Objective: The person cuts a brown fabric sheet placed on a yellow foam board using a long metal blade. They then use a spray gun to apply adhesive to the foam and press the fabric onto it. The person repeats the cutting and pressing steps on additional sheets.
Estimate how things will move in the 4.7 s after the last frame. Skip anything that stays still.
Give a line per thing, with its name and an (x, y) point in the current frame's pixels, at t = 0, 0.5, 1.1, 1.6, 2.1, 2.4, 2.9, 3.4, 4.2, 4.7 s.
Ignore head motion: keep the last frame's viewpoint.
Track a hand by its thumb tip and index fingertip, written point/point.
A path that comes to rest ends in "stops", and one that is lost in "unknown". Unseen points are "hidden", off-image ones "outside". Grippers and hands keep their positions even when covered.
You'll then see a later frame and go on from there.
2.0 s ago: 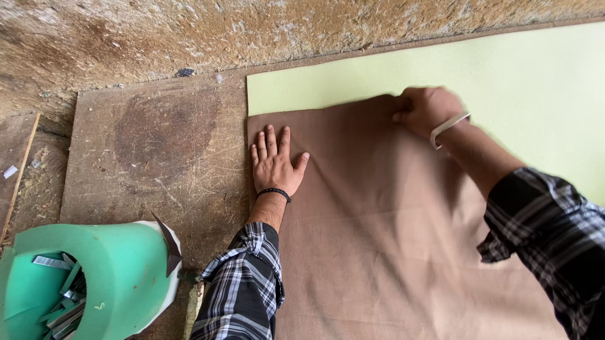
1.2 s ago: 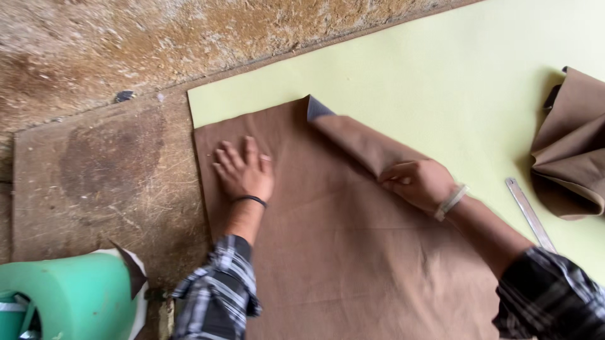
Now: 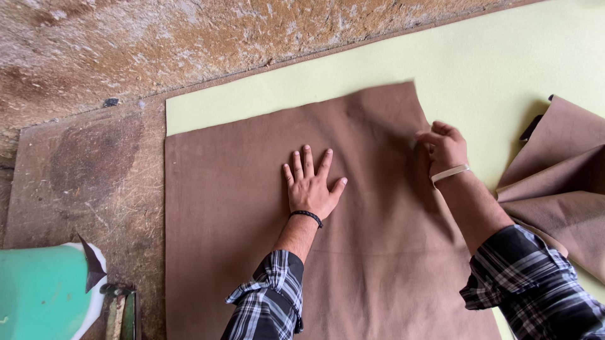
rectangular brown fabric sheet: (326, 246) (327, 246) (317, 252) (296, 251) (318, 257) (326, 252) (276, 244) stops
long metal blade: (485, 251) (485, 251) (485, 251) (485, 251) (485, 251) (485, 251) (462, 239) (444, 196) (390, 111) (401, 142)
left hand: (344, 180)/(328, 149) (343, 149)/(327, 120) (366, 199)/(367, 159) outside/(432, 321) outside outside outside (428, 239)/(403, 203) (424, 234)/(399, 196) (424, 232)/(400, 193)
right hand: (423, 135)/(433, 115) (406, 113)/(415, 108) (461, 322)/(490, 303) outside outside outside outside (485, 290)/(497, 270) (423, 165)/(421, 143) (433, 200)/(432, 177)

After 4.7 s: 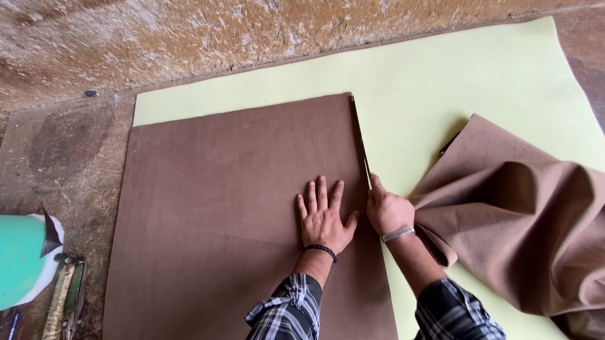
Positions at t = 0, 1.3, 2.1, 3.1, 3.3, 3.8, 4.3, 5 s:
long metal blade: (361, 144) outside (321, 246) (191, 129) (194, 129) (275, 117) (350, 105) (352, 106)
left hand: (355, 216)/(338, 181) outside (232, 293)/(208, 264) (177, 155)/(150, 141) (177, 154)/(150, 141) (200, 163)/(171, 153) (314, 193)/(282, 169) (319, 195)/(291, 172)
right hand: (370, 191)/(371, 171) outside (356, 330)/(352, 306) (208, 121)/(207, 119) (217, 124)/(216, 121) (309, 110)/(304, 109) (404, 97)/(393, 95) (396, 101)/(403, 89)

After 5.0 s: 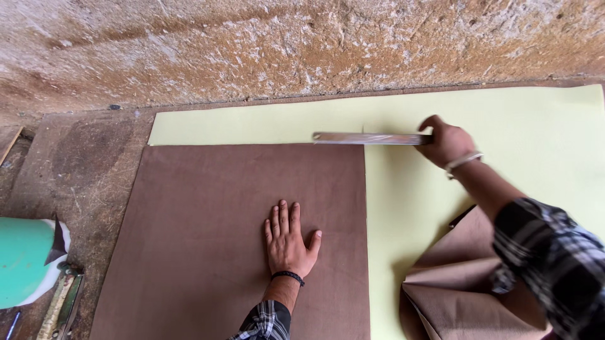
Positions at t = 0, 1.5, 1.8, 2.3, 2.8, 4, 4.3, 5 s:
crumpled brown fabric with dark backing: (468, 288) (545, 309) (552, 320) outside (495, 291) outside outside (467, 323)
large pale yellow foam sheet: (425, 189) outside outside hidden hidden hidden hidden hidden
long metal blade: (371, 139) outside outside outside outside outside outside outside
left hand: (317, 232)/(292, 203) (389, 338)/(385, 307) (451, 333)/(430, 312) (558, 339)/(496, 272) outside outside outside outside
right hand: (416, 144)/(426, 132) outside outside outside outside outside outside outside

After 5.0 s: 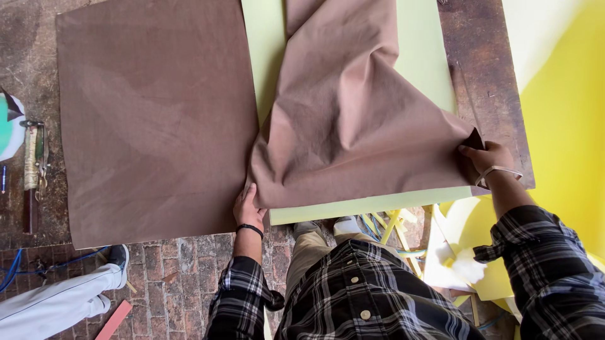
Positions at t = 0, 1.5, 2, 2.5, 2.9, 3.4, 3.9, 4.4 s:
rectangular brown fabric sheet: (156, 113) (156, 113) (156, 113) (156, 113) (156, 113) (156, 113) (169, 110) (177, 122)
crumpled brown fabric with dark backing: (350, 113) (244, 97) (282, 85) (388, 168) (369, 100) (445, 15) (406, 75) (406, 75)
large pale yellow foam sheet: (421, 66) (364, 92) (456, 115) (441, 295) outside hidden hidden hidden
long metal blade: (470, 99) (456, 93) outside outside outside outside (418, 73) (352, 78)
left hand: (253, 187)/(253, 185) (215, 169)/(198, 166) (241, 124)/(234, 114) (290, 61)/(301, 51) outside outside (301, 165)/(293, 142) (219, 228)/(228, 233)
right hand: (464, 151)/(473, 152) (452, 138)/(445, 140) (592, 142)/(582, 124) unknown

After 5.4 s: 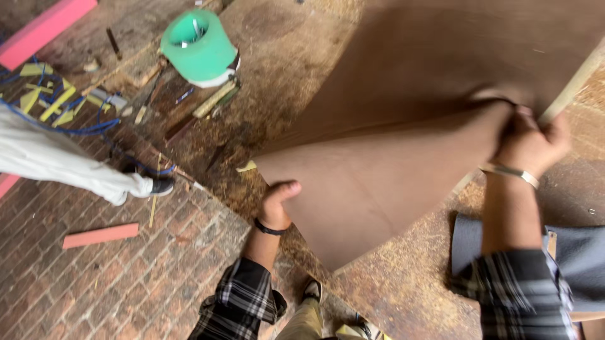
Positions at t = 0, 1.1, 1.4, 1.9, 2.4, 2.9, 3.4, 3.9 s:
rectangular brown fabric sheet: (425, 118) (309, 117) (313, 124) (330, 129) (332, 132) (317, 135) (385, 164) (369, 173)
rectangular cut yellow foam panel: (572, 87) (438, 195) (433, 209) (447, 207) (434, 214) (306, 114) stops
left hand: (291, 183)/(292, 187) (230, 119)/(224, 113) (227, 119)/(222, 113) (221, 122)/(216, 124) (217, 124)/(215, 124) (286, 148)/(288, 146) (337, 199)/(340, 197) (253, 139)/(256, 139)
right hand: (518, 106)/(534, 85) (341, 254)/(346, 259) (363, 283)/(381, 305) (386, 271)/(409, 286) (404, 279)/(414, 292) (353, 213)/(360, 216) (414, 202)/(415, 199) (297, 140)/(299, 136)

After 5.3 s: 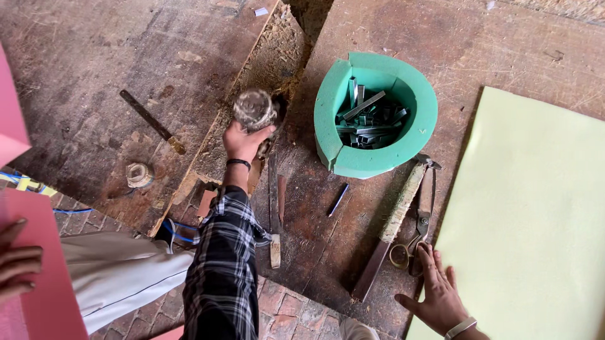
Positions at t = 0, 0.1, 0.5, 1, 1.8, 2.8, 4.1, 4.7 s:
metal spray gun with blue hose: (255, 115) (249, 103) (324, 211) outside outside outside outside outside
left hand: (271, 123)/(253, 114) (262, 110)/(245, 103) (310, 165)/(280, 152) outside outside outside outside outside
right hand: (396, 297)/(423, 245) (399, 297)/(423, 245) (413, 293)/(429, 245) outside/(592, 317) outside outside outside outside

